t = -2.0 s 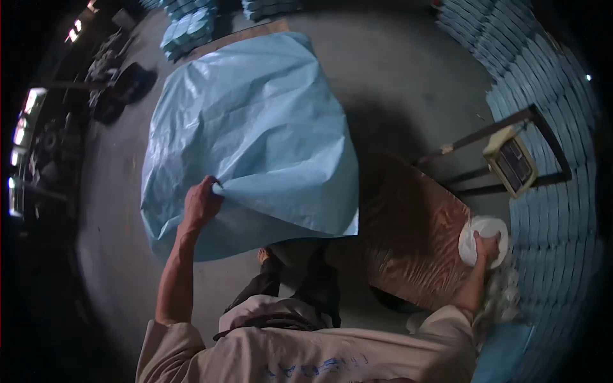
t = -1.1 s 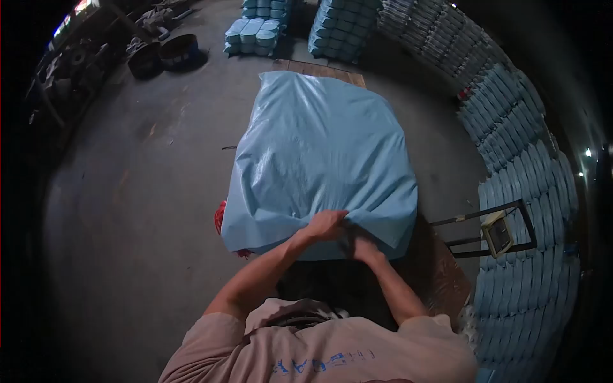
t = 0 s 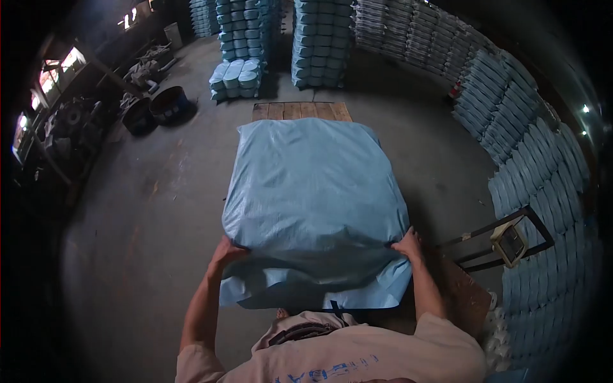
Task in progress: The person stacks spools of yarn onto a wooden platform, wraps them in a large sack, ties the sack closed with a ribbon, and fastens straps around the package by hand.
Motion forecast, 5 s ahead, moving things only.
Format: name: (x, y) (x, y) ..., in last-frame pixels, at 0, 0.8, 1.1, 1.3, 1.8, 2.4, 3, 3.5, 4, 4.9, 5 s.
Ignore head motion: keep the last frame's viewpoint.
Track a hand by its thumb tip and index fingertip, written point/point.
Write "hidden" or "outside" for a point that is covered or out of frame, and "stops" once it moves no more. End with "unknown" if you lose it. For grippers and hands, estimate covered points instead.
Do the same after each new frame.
large light blue woven sack: (312, 206) (314, 229) (313, 210) (315, 205) (315, 211) (312, 203) (316, 190) (310, 198) (301, 188) (251, 219) (255, 220)
left hand: (245, 250)/(233, 229) (220, 296)/(222, 298) (196, 245)/(200, 236) (192, 229)/(194, 226) (238, 285)/(239, 275) (224, 246)/(217, 243) (241, 255)/(240, 260) (243, 286)/(243, 277) (246, 279)/(243, 275) (229, 284)/(236, 284) (224, 288)/(223, 286)
right hand: (396, 242)/(408, 227) (409, 290)/(412, 286) (433, 257)/(429, 255) (427, 241)/(424, 244) (389, 282)/(389, 269) (394, 252)/(401, 246) (387, 261)/(391, 264) (408, 280)/(409, 281) (298, 128)/(308, 126) (294, 267)/(295, 247) (296, 266)/(298, 246)

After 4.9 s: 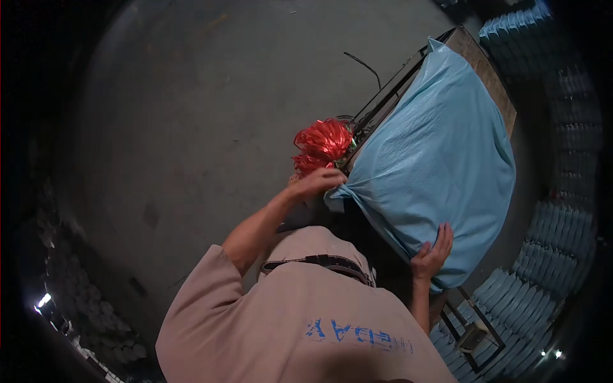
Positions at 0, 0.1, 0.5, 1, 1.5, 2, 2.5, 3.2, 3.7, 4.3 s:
large light blue woven sack: (441, 163) (435, 161) (437, 169) (451, 189) (451, 189) (461, 196) (458, 183) (451, 177) (448, 182) (442, 169)
red plastic ribbon: hidden hidden (288, 153) (208, 168) (326, 220) (343, 221) (368, 223) (360, 172) (348, 202) (351, 188)
left hand: (342, 183)/(344, 184) (318, 167)/(315, 162) (308, 163)/(302, 160) (123, 133)/(133, 144) (313, 174)/(309, 148) (371, 214)/(362, 183) (348, 189)/(346, 186) (356, 189)/(356, 178) (352, 189)/(348, 186) (350, 180)/(350, 175)
right hand: (426, 239)/(441, 224) (428, 241)/(443, 226) (432, 237)/(441, 225) (322, 221)/(323, 215) (344, 230)/(347, 231) (337, 213)/(341, 209) (376, 233)/(373, 232) (362, 184)/(354, 176) (355, 199)/(351, 190) (352, 204)/(359, 205)

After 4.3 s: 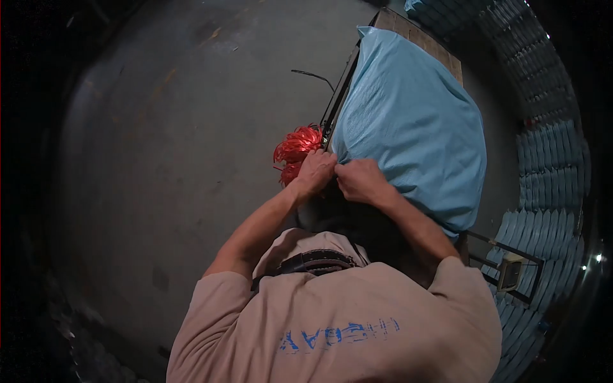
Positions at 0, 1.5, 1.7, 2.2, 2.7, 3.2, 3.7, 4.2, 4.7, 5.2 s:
red plastic ribbon: (336, 168) (343, 175) (342, 182) (340, 173) (344, 175) (445, 222) (480, 256) (503, 275) (499, 260) (420, 264)
left hand: (334, 164)/(331, 160) (345, 169)/(342, 171) (343, 177)/(342, 174) (344, 173)/(336, 175) (342, 158)/(339, 155) (428, 221)/(428, 216) (502, 266)/(496, 271) (504, 276)/(498, 279) (499, 260)/(495, 261) (433, 218)/(427, 210)
right hand: (342, 178)/(348, 177) (347, 186)/(346, 182) (346, 187)/(346, 192) (344, 181)/(340, 178) (349, 171)/(346, 174) (455, 228)/(451, 237) (535, 267)/(531, 264) (502, 282)/(502, 282) (500, 273)/(503, 273) (431, 275)/(433, 272)

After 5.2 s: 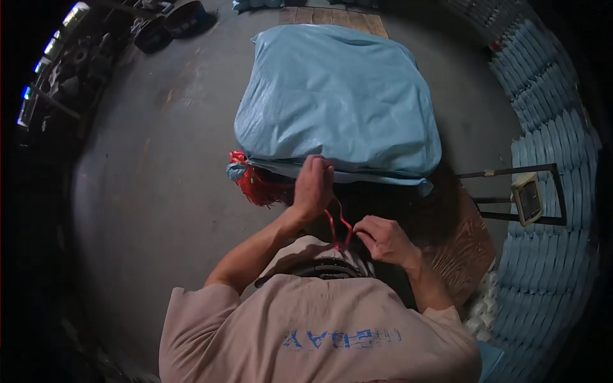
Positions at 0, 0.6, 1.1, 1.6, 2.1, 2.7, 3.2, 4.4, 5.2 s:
large light blue woven sack: (335, 103) (330, 99) (325, 98) (327, 100) (329, 102) (339, 100) (346, 103) (357, 106) (381, 97)
red plastic ribbon: (341, 225) (313, 140) (306, 144) (304, 171) (299, 144) (394, 198) (393, 149) (374, 217) hidden
left hand: (337, 169)/(327, 164) (301, 173)/(298, 168) (291, 173)/(291, 172) (290, 166)/(292, 164) (295, 168)/(292, 165) (314, 184)/(314, 160) (377, 172)/(377, 168) (376, 165)/(372, 155) (380, 168)/(373, 164)
right hand: (361, 234)/(360, 229) (326, 119)/(323, 115) (299, 120)/(305, 124) (314, 161)/(309, 157) (302, 176)/(303, 167) (444, 214)/(444, 225) (408, 131)/(408, 128) (381, 265)/(381, 267) (489, 184)/(489, 184)

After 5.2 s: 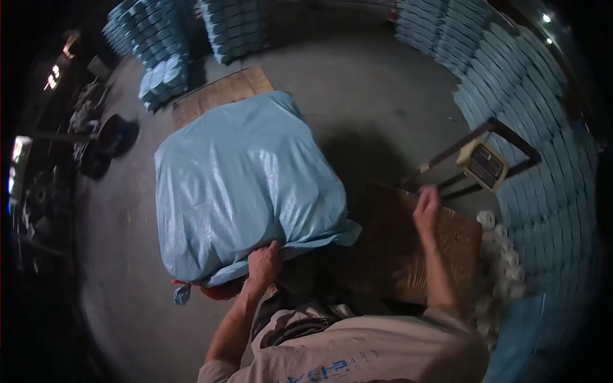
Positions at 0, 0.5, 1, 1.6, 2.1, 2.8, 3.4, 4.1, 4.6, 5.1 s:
large light blue woven sack: (247, 187) (246, 182) (243, 188) (245, 191) (237, 193) (236, 196) (252, 191) (240, 197) (217, 208) (217, 208)
red plastic ribbon: hidden hidden (294, 256) (314, 271) hidden hidden hidden hidden (331, 257) (321, 259)
left hand: (282, 251)/(275, 250) (289, 253)/(281, 246) (317, 237)/(322, 240) (309, 267)/(309, 266) (324, 240)/(341, 242) (315, 248)/(322, 251) (321, 281)/(316, 263) (313, 258)/(308, 257) (236, 323)/(230, 309) (222, 317)/(222, 314)
right hand: (414, 199)/(415, 197) (300, 260)/(301, 263) (318, 258)/(323, 257) (338, 269)/(356, 278) (259, 252)/(266, 259) (308, 275)/(313, 271) (287, 271)/(287, 268) (307, 285)/(302, 274) (271, 267)/(274, 260) (267, 277)/(274, 276)

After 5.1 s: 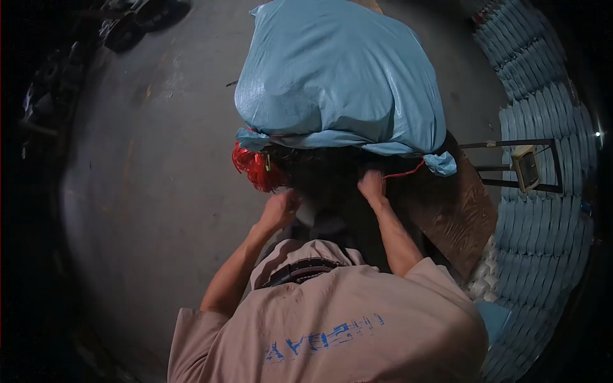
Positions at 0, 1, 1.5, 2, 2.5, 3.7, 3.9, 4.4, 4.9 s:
black packing strap: (232, 83) (187, 89) (244, 35) (356, 28) (403, 58) (365, 75) (356, 83) (357, 72) (358, 60)
left hand: (299, 201)/(297, 198) (213, 85)/(222, 87) (259, 107)/(261, 116) (397, 44)/(397, 47) (439, 96)/(437, 96) (449, 89)/(443, 97) (458, 95)/(447, 101) (447, 86)/(438, 90) (462, 62)/(453, 68)
right hand: (358, 170)/(362, 172) (453, 128)/(444, 131) (448, 99)/(441, 102) (446, 82)/(444, 88) (460, 72)/(455, 76) (443, 86)/(442, 91) (440, 87)/(440, 93) (435, 73)/(430, 79) (442, 80)/(443, 78)

